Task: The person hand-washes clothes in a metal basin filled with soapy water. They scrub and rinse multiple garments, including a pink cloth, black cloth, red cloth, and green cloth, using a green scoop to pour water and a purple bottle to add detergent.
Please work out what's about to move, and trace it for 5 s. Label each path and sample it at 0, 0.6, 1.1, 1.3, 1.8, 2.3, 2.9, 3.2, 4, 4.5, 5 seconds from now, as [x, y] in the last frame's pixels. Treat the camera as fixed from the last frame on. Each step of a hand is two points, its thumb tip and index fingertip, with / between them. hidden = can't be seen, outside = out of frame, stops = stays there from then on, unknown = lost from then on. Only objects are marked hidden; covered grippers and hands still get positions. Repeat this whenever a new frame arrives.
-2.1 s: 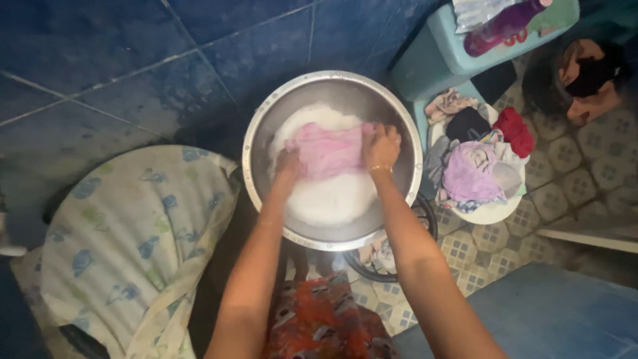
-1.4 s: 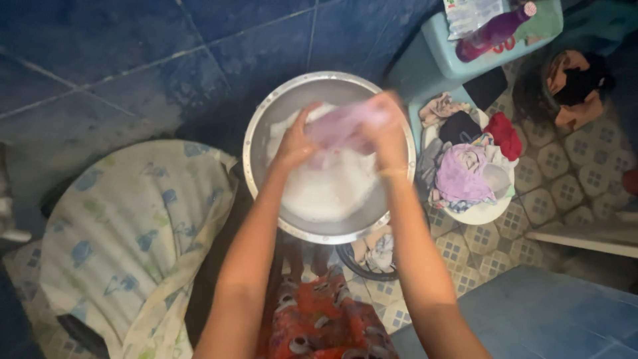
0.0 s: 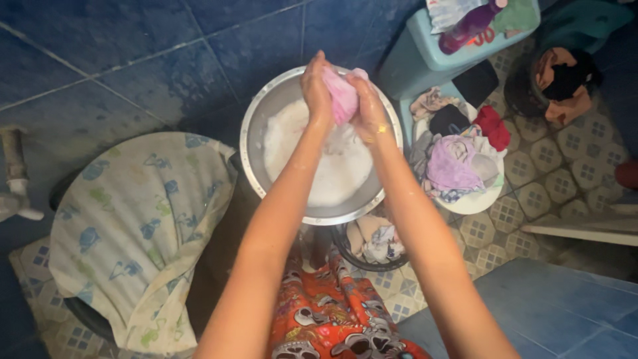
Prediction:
pink cloth: [341, 97] [400, 202] [400, 202] [400, 202] [400, 202] [400, 202] hidden hidden hidden hidden hidden
pale pink garment with bright pink trim: hidden [321, 145] [319, 167] [321, 178] [333, 157] [324, 163] [319, 148] [323, 133] [308, 113] [374, 136] [392, 228]
left hand: [318, 49]/[328, 60] [283, 140]/[279, 142] [296, 156]/[298, 149] [307, 157]/[328, 146] [304, 150]/[306, 146] [325, 150]/[331, 144] [304, 134]/[302, 133] [305, 105]/[310, 110] [298, 80]/[309, 104] [398, 112]/[405, 128] [454, 159]/[458, 161]
right hand: [352, 78]/[349, 75] [341, 133]/[346, 121] [322, 157]/[328, 150] [308, 167]/[311, 173] [352, 161]/[367, 145] [319, 167]/[320, 166] [340, 155]/[335, 143] [344, 122]/[335, 109] [314, 103]/[305, 99] [400, 129]/[396, 131] [449, 194]/[454, 187]

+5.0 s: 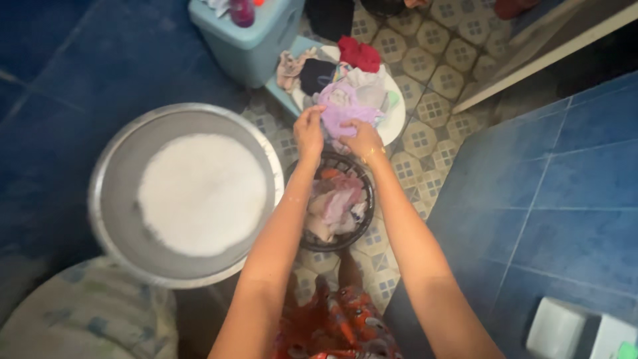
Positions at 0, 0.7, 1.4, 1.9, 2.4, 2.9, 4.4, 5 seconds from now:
bundle of lilac and white clothes: [349, 106] [352, 99] [339, 69] [149, 131] [169, 170] stops
bundle of black, red and green clothes: [328, 72] [328, 72] [328, 72] [328, 72] [328, 72] [355, 76] [349, 59] [187, 84]
left hand: [316, 111]/[323, 109] [360, 103]/[328, 102] [356, 66]/[329, 61] [150, 117]/[118, 113] [231, 83]/[224, 74] [347, 80]/[324, 85] [357, 56]/[334, 40] [174, 77]/[138, 76]
right hand: [341, 142]/[344, 131] [367, 107]/[365, 77] [355, 75]/[356, 59] [159, 145]/[164, 110] [229, 87]/[231, 82] [375, 99]/[393, 84] [360, 78]/[365, 51] [210, 96]/[218, 53]

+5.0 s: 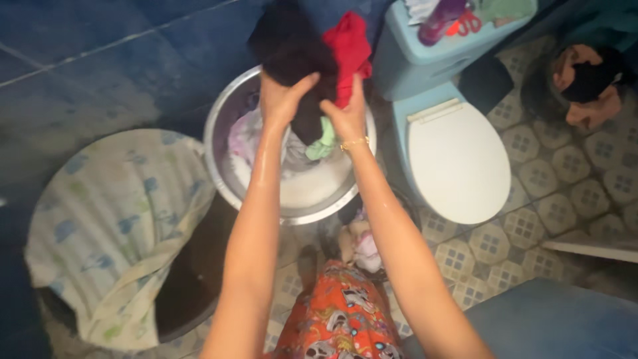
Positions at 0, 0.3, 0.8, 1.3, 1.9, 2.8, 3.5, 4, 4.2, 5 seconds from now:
bundle of black, red and green clothes: [311, 80] [291, 109] [285, 68] stops
bunch of white and pink clothes: hidden hidden hidden [453, 153] [453, 153] [461, 126] [492, 91] [480, 139] [472, 144] [308, 87]
left hand: [315, 77]/[283, 56] [284, 96]/[233, 77] [495, 95]/[483, 59] [590, 119]/[590, 109] [486, 122]/[480, 117] [440, 122]/[426, 118] [469, 100]/[456, 97] [419, 147]/[396, 140] [403, 146]/[374, 142] [276, 89]/[242, 92]
right hand: [326, 104]/[358, 72] [319, 107]/[330, 83] [501, 92]/[527, 73] [623, 137]/[621, 129] [538, 128]/[535, 119] [480, 139]/[472, 127] [459, 114]/[453, 101] [435, 124]/[426, 108] [419, 117]/[410, 105] [321, 75]/[321, 74]

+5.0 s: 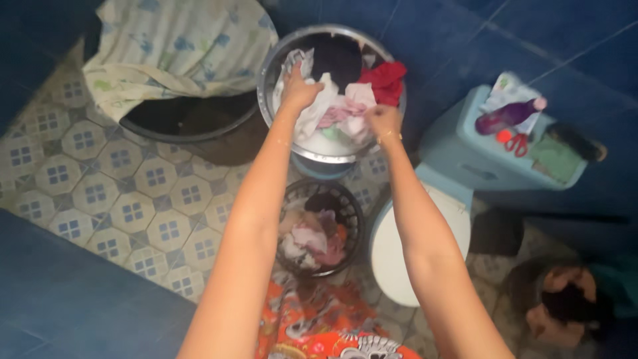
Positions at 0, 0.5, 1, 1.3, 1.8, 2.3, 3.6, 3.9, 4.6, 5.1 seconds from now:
bunch of white and pink clothes: [334, 112] [313, 105] [296, 94] [281, 61] stops
pale pink garment: [359, 100] [379, 159] [355, 168] [316, 158] [311, 152] [343, 70] [343, 83] [335, 91] [344, 61] [352, 94]
left hand: [322, 87]/[296, 62] [316, 132]/[336, 111] [314, 125]/[328, 115] [317, 148]/[321, 150] [307, 141]/[307, 140] [340, 74]/[337, 68] [318, 47]/[328, 54] [342, 76]/[352, 85] [356, 60]/[360, 28] [370, 88]/[369, 97]
right hand: [366, 113]/[368, 112] [334, 180]/[344, 181] [316, 153]/[326, 158] [320, 169]/[334, 170] [323, 144]/[327, 147] [347, 91]/[341, 90] [377, 97]/[372, 96] [338, 78]/[339, 84] [361, 78]/[363, 79] [430, 90]/[442, 90]

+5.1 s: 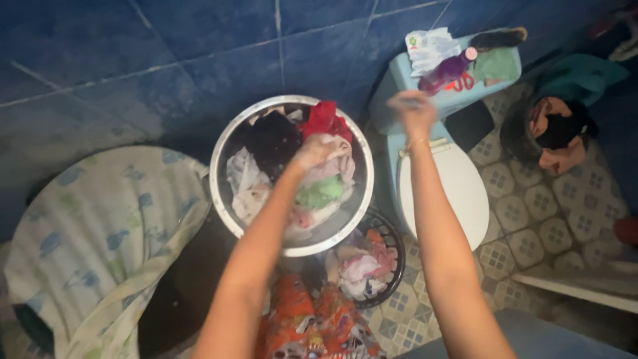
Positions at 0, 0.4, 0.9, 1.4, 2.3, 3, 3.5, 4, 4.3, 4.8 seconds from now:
pale pink garment: [329, 158] [341, 155] [342, 157] [340, 162] [337, 164] [334, 178] [335, 166] [324, 147] [322, 148] [325, 143]
purple bottle: [446, 72] [461, 57] [423, 84] [378, 137] [371, 129] [458, 80] [437, 77] stops
left hand: [341, 142]/[345, 148] [351, 132]/[352, 138] [342, 141]/[348, 146] [350, 165]/[357, 147] [346, 149]/[350, 147] [326, 150]/[322, 154] [337, 154]/[330, 154] [322, 140]/[332, 141] [322, 140]/[333, 140] [325, 123]/[331, 127]
right hand: [394, 105]/[404, 97] [436, 76]/[470, 68] [415, 114]/[433, 86] [388, 137]/[374, 123] [385, 138]/[382, 116] [448, 94]/[475, 79] [348, 145]/[347, 148] [329, 133]/[328, 134] [325, 138]/[324, 136] [345, 135]/[347, 143]

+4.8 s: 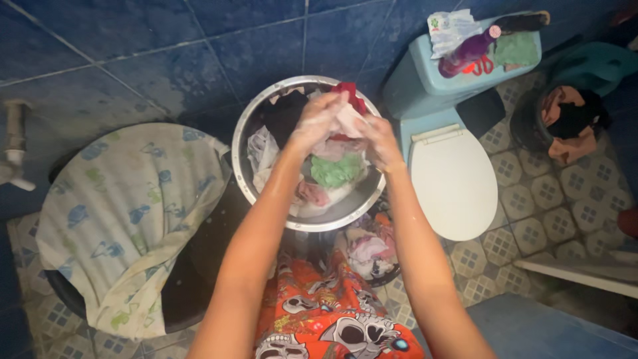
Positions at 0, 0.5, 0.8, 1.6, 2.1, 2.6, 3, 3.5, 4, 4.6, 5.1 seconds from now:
pale pink garment: [344, 125] [351, 133] [345, 132] [342, 136] [342, 136] [347, 137] [352, 139] [345, 143] [353, 142] [338, 141] [358, 130]
left hand: [345, 104]/[351, 109] [349, 122]/[357, 121] [357, 115]/[359, 117] [336, 106]/[350, 105] [340, 120]/[353, 114] [342, 124]/[355, 123] [347, 125]/[358, 128] [351, 127]/[359, 126] [345, 145]/[341, 143] [339, 125]/[350, 120] [360, 123]/[367, 125]
right hand: [364, 118]/[366, 126] [356, 109]/[357, 110] [371, 108]/[365, 115] [336, 127]/[337, 118] [346, 113]/[346, 112] [359, 112]/[354, 116] [354, 119]/[353, 128] [362, 111]/[363, 117] [369, 107]/[372, 123] [338, 128]/[340, 131] [380, 109]/[369, 123]

